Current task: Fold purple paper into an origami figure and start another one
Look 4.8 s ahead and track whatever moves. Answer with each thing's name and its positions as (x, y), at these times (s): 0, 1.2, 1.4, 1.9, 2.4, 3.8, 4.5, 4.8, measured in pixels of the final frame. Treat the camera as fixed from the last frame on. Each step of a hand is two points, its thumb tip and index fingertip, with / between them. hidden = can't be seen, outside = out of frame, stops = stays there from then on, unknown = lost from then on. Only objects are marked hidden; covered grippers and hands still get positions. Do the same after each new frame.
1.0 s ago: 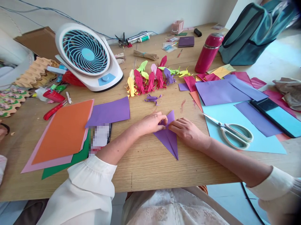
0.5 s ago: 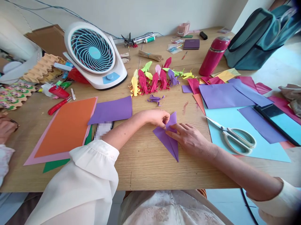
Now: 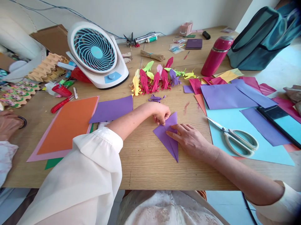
folded purple paper triangle: (168, 138) (168, 135) (168, 136) (168, 135) (166, 135) (166, 135) (154, 144) (158, 128)
left hand: (163, 126)/(164, 122) (165, 128)/(164, 121) (164, 128)/(164, 121) (165, 128)/(164, 121) (162, 123)/(164, 120) (158, 119)/(162, 120) (162, 122)/(166, 120) (152, 113)/(155, 112)
right hand: (178, 139)/(168, 134) (184, 154)/(173, 147) (185, 161)/(173, 155) (188, 173)/(174, 163) (186, 174)/(174, 166) (180, 118)/(167, 114) (169, 133)/(171, 132) (173, 118)/(176, 118)

